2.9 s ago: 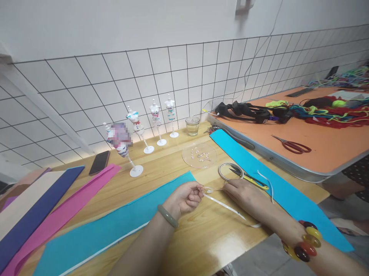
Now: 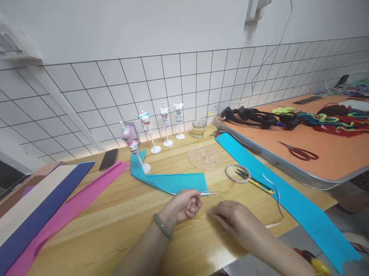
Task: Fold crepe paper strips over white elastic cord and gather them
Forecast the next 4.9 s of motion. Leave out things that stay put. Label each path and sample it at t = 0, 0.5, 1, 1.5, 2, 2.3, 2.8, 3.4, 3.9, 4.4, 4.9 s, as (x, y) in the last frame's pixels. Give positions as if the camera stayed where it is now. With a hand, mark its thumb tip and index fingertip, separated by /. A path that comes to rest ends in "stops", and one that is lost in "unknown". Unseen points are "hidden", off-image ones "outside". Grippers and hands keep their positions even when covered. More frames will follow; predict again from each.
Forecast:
teal crepe paper strip: (160, 182) (159, 182) (159, 184) (150, 193) (144, 197) (138, 197) (135, 203) (132, 205) (137, 208) (144, 205) (137, 215)
long white cord: (222, 215) (224, 223) (233, 213) (245, 222) (246, 226) (244, 220) (244, 226) (220, 239) stops
thin white tape roll: (238, 173) (238, 173) (238, 173) (238, 173) (238, 173) (238, 173) (238, 173) (235, 176) (237, 164) (239, 164) (242, 163)
left hand: (200, 194)/(199, 199) (196, 185)/(198, 192) (148, 188)/(158, 187) (141, 207)/(145, 208) (126, 211)/(132, 205) (112, 211)/(116, 214) (110, 222)/(112, 228) (108, 225)/(111, 231) (116, 229)/(122, 233) (109, 234)/(121, 230) (101, 251)/(117, 241)
right hand: (214, 215)/(214, 223) (229, 225)/(228, 232) (238, 218)/(233, 223) (251, 216)/(240, 210) (249, 219)/(259, 219) (250, 211)/(244, 213) (247, 208)/(246, 208) (237, 191)/(234, 192) (239, 173)/(240, 178) unknown

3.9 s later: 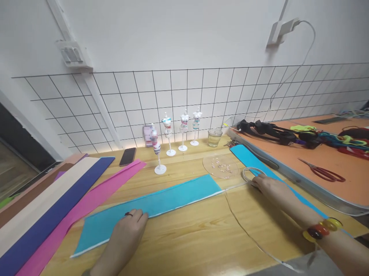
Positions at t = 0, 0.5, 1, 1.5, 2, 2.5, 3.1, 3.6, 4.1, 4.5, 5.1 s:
teal crepe paper strip: (156, 204) (161, 202) (156, 211) (161, 209) (160, 207) (160, 209) (161, 208) (161, 209) (163, 212) (156, 216) (154, 220)
left hand: (137, 220)/(142, 225) (131, 224)/(140, 222) (125, 237)/(138, 231) (125, 236)/(139, 232) (118, 236)/(134, 229) (103, 248)/(124, 236) (74, 268)/(102, 247) outside/(85, 260) outside/(75, 266) outside/(72, 264) outside/(64, 266)

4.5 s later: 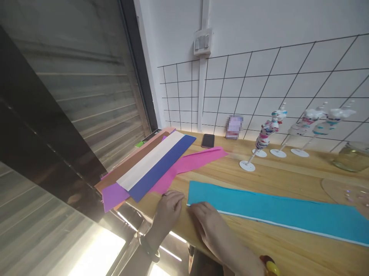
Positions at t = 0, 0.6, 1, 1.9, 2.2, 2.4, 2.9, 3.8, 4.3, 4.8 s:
left hand: (178, 199)/(186, 197) (175, 198)/(183, 196) (184, 205)/(192, 200) (188, 211)/(194, 208) (191, 210)/(194, 208) stops
right hand: (198, 219)/(188, 215) (194, 204)/(190, 201) (197, 202)/(194, 200) (197, 204)/(191, 199) (199, 204)/(191, 197) (198, 204)/(191, 197) (197, 203)/(192, 196) (197, 207)/(192, 196) stops

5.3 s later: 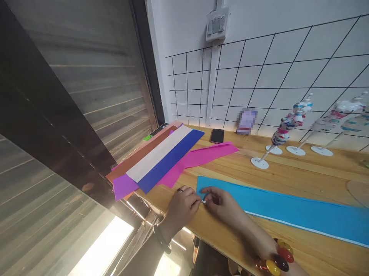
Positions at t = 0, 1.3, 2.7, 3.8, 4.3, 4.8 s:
white tape backing strip: hidden hidden hidden (300, 227) (332, 248) outside
right hand: (207, 201)/(201, 194) (208, 202)/(203, 196) (211, 200)/(205, 197) (360, 246)/(345, 236) unknown

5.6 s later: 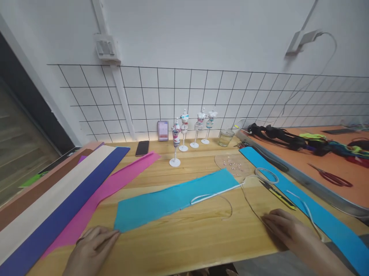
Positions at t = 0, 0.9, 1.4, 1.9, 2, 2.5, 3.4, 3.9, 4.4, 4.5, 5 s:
white tape backing strip: (216, 195) (201, 199) (203, 198) (204, 197) (204, 197) (202, 200) (209, 207) (201, 201) (212, 217) (215, 221) (215, 222)
left hand: (119, 236)/(119, 235) (118, 233)/(118, 234) (118, 232)/(118, 234) (116, 232)/(117, 231) (118, 231)/(119, 227) (108, 224)/(112, 214) (202, 221)/(196, 205) stops
right hand: (267, 222)/(262, 221) (204, 200)/(199, 198) (206, 197)/(205, 200) (214, 201)/(208, 197) (210, 201)/(204, 197) (204, 199)/(199, 199) (201, 196)/(200, 202) (202, 200)/(196, 200) (194, 200)/(196, 205) stops

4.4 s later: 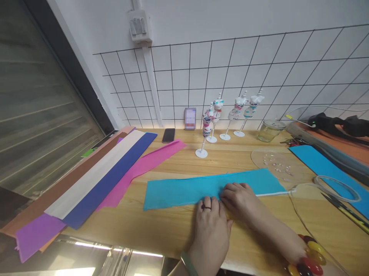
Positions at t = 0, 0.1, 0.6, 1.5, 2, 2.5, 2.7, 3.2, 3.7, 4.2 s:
white tape backing strip: (242, 219) (244, 223) (244, 225) (242, 224) hidden hidden hidden (236, 217) (238, 211) (238, 210)
left hand: (233, 223)/(224, 205) (233, 223)/(224, 205) (232, 222)/(223, 204) (232, 222)/(221, 204) (232, 222)/(222, 204) (232, 222)/(222, 204) (232, 221)/(222, 204) (231, 221)/(223, 206) (216, 221)/(218, 205) (170, 199)/(174, 193)
right hand: (222, 196)/(224, 201) (222, 196)/(225, 201) (222, 195)/(223, 201) (223, 195)/(226, 202) (224, 195)/(227, 202) (223, 198)/(225, 201) (224, 197)/(226, 202) (235, 196)/(233, 198) (238, 199)/(233, 200) (239, 200)/(233, 198)

